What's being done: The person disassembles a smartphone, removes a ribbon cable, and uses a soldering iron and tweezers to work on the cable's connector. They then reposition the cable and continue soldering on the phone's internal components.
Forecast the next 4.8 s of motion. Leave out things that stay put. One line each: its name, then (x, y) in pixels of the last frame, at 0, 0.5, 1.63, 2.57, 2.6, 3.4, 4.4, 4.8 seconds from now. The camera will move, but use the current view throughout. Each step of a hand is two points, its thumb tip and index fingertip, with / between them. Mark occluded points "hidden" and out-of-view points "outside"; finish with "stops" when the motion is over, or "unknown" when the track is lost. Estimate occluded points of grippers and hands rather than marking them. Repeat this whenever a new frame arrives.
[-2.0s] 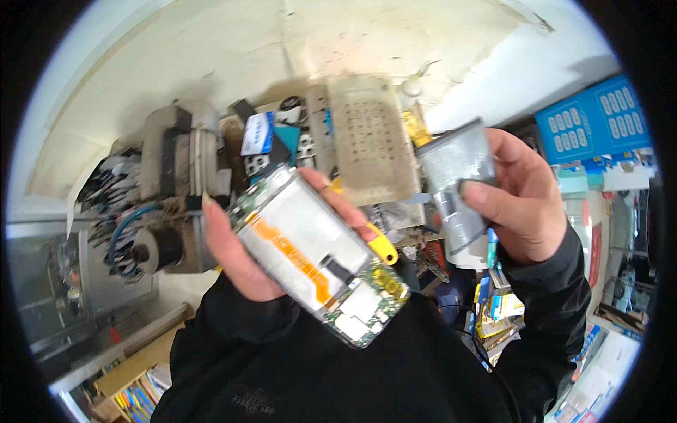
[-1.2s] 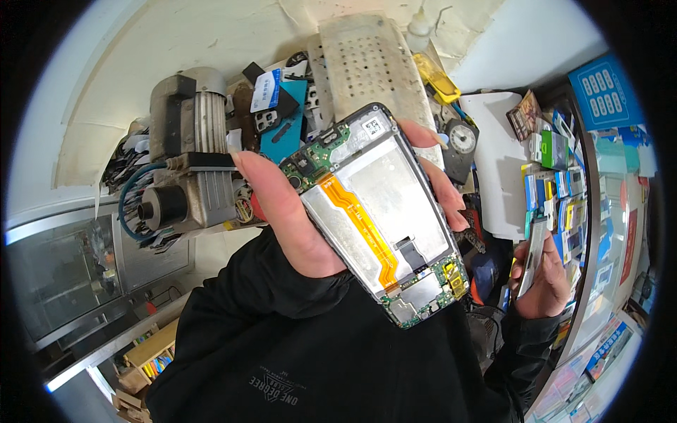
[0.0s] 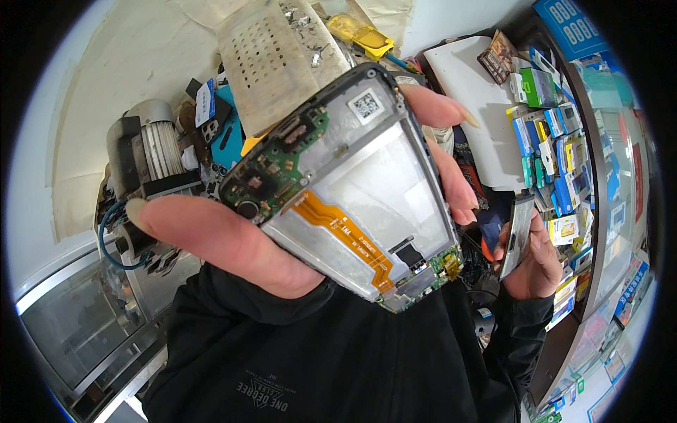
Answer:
opened smartphone chassis: (351, 196) (379, 219) (408, 265) (346, 374) (346, 379) outside outside outside
flat gray phone battery: (517, 236) (521, 240) (529, 244) (429, 422) outside outside outside outside
orange ribbon cable: (346, 235) (376, 265) (390, 260) (339, 368) (340, 373) outside outside outside
left hand: (133, 205)/(409, 73) (133, 257)/(447, 91) (225, 115)/(499, 151) (352, 314)/(398, 365) (355, 324)/(396, 371) outside outside outside
right hand: (539, 240)/(518, 208) (542, 244)/(524, 213) (545, 247)/(530, 216) outside/(446, 412) outside outside outside outside

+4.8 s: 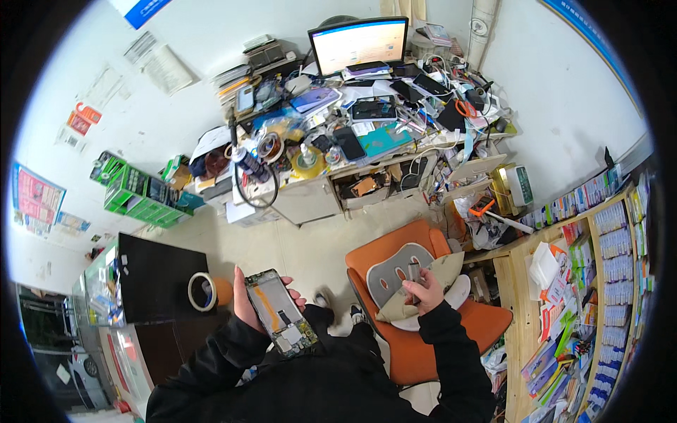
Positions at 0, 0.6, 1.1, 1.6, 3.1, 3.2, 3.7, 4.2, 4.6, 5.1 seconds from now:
opened smartphone chassis: (280, 313) (255, 170) (326, 121) (356, 128) (356, 156) (354, 154) (357, 143) (381, 151) stops
flat gray phone battery: (415, 277) (392, 152) (365, 105) (360, 103) stops
orange ribbon cable: (268, 308) (246, 168) (318, 122) (354, 130) (356, 161) (355, 159) (359, 146) (386, 154) (380, 148) (385, 147)
small gray metal plate: hidden hidden hidden (364, 120) (368, 143) (370, 141) hidden hidden hidden hidden
left hand: (235, 266)/(289, 278) (232, 140)/(269, 148) (290, 116)/(326, 110) (323, 133)/(352, 123) (327, 170)/(342, 146) (327, 171)/(342, 144) (352, 170)/(343, 138) (362, 148)/(385, 149) (352, 150)/(376, 139) (362, 148)/(377, 142)
right hand: (407, 282)/(411, 268) (387, 167)/(403, 143) (370, 116)/(365, 99) (376, 110)/(369, 98) (371, 145)/(373, 139) (375, 143)/(374, 138) (394, 135)/(389, 129) (388, 135)/(380, 132) (398, 158)/(390, 147) (393, 155)/(390, 150)

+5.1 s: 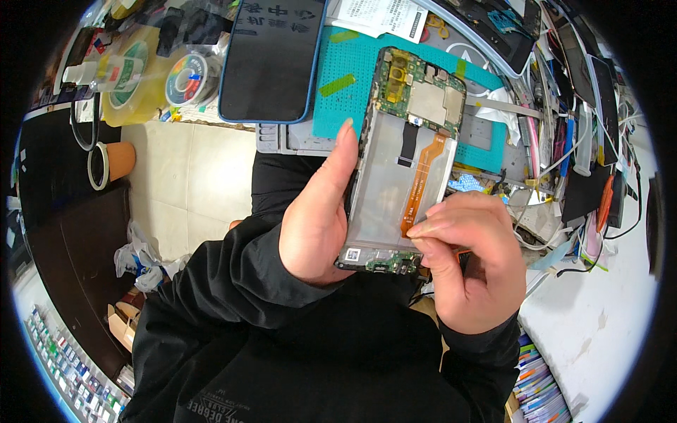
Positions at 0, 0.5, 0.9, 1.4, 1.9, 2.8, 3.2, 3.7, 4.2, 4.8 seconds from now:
opened smartphone chassis: (403, 164) (404, 169) (406, 173) (399, 170) (413, 180) (394, 180) (394, 134) outside outside outside
orange ribbon cable: (420, 185) (416, 186) (421, 199) (415, 198) (434, 205) (556, 205) (563, 208) (577, 229) (583, 235) (453, 210)
right hand: (421, 241)/(424, 228) (432, 227)/(466, 203) (448, 231)/(486, 205) (428, 256)/(472, 164) (446, 231)/(484, 187) (575, 220)/(607, 181) (577, 231)/(602, 187) (574, 244)/(609, 213) (565, 242)/(617, 220) (429, 243)/(516, 139)

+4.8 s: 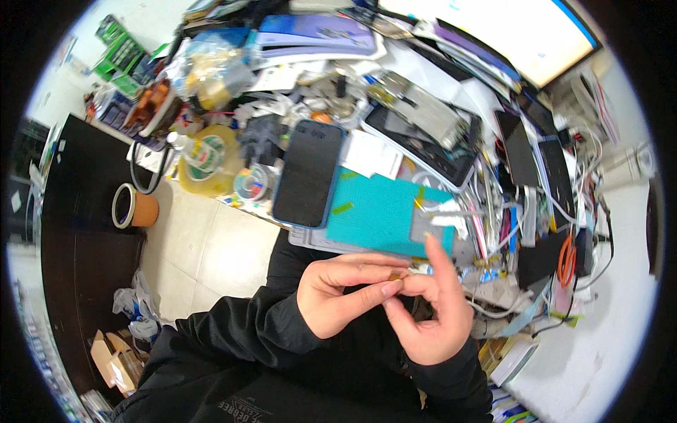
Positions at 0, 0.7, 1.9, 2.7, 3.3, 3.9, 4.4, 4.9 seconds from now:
orange ribbon cable: (399, 276) (268, 280) (273, 289) (331, 284) (354, 262) (362, 262) (375, 251) (385, 266)
white screen protector package: (280, 77) (287, 79) (374, 65) (400, 225) (405, 232) stops
soldering iron: (609, 215) (609, 215) (609, 215) (609, 215) (609, 215) (604, 211) (557, 249) (455, 242)
left hand: (392, 291)/(405, 276) (263, 288)/(274, 284) (269, 298)/(278, 293) (329, 290)/(337, 290) (351, 269)/(357, 267) (354, 270)/(368, 268) (362, 261)/(382, 254) (375, 281)/(393, 270)
right hand: (389, 298)/(430, 234) (297, 73)/(296, 71) (488, 131)/(483, 109) (456, 282)/(451, 263) (513, 279)/(526, 251) (619, 238)/(616, 228) (571, 278)/(563, 248) (503, 269)/(483, 244)

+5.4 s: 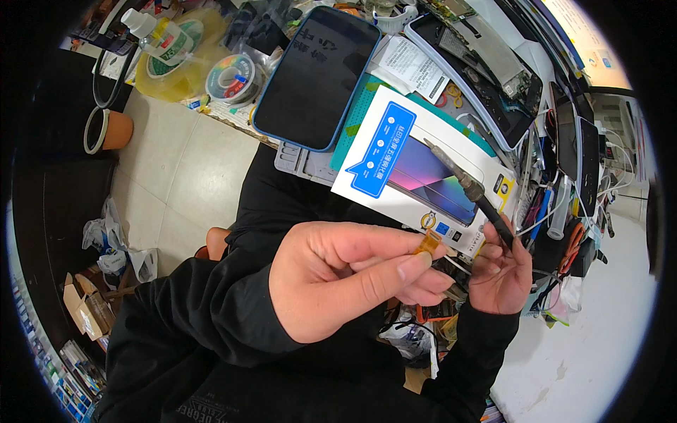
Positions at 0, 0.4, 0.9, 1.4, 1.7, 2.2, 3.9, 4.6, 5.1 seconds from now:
opened smartphone chassis: (483, 42) (483, 42) (483, 42) (465, 34) (464, 34) (507, 32) (517, 37) stops
orange ribbon cable: (428, 245) (407, 248) (365, 283) (324, 248) (333, 249) (336, 252) (350, 244) (352, 229) (365, 226)
soldering iron: (476, 192) (477, 207) stops
black tablet with pale rim: (476, 76) (476, 76) (476, 76) (457, 61) (456, 57) (503, 52) (514, 53) stops
small white box of rosin flux: hidden hidden hidden hidden hidden (460, 68) (460, 68) (461, 67) (456, 141)
left hand: (407, 274)/(433, 249) (393, 268)/(418, 252) (348, 299)/(376, 286) (310, 258)/(334, 253) (319, 258)/(342, 253) (323, 264)/(347, 257) (337, 254)/(359, 247) (337, 239)/(361, 235) (349, 238)/(372, 232)
right hand: (522, 241)/(502, 213) (518, 251)/(484, 237) (519, 175)/(564, 114) (473, 107)/(492, 38) (466, 97)/(484, 35) (509, 89)/(521, 41) (559, 135)/(561, 121) (472, 85)/(476, 54) (474, 163)/(471, 122)

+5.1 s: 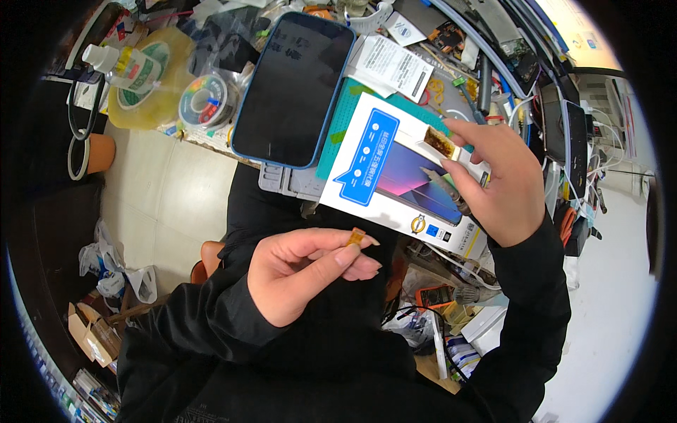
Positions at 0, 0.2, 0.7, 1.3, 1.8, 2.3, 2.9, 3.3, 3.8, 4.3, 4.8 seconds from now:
orange ribbon cable: (355, 238) (365, 238) (385, 220) hidden hidden hidden (419, 215) (416, 205) (423, 202) (426, 204) (431, 210)
soldering iron: (457, 199) (457, 199) (469, 212) (549, 224) (534, 208) (522, 215) (503, 221) (496, 215) (492, 213) (513, 231) (506, 239)
small white box of rosin flux: (441, 143) (438, 158) (438, 158) (438, 158) (438, 158) (446, 166) stops
left hand: (341, 252)/(364, 242) (350, 251)/(371, 240) (372, 239)/(389, 227) (380, 217)/(398, 202) (392, 202)/(422, 180) (399, 199)/(414, 185) (406, 236)/(418, 216) (402, 217)/(416, 204) (407, 216)/(417, 201) (407, 218)/(420, 202) (415, 224)/(426, 210)
right hand: (461, 161)/(456, 121) (474, 182)/(476, 149) (514, 234)/(469, 253) (564, 263)/(554, 229) (561, 242)/(552, 210) (538, 232)/(539, 215) (520, 227)/(528, 217) (513, 221)/(522, 212) (506, 221)/(518, 209) (532, 246)/(532, 227) (530, 246)/(526, 229)

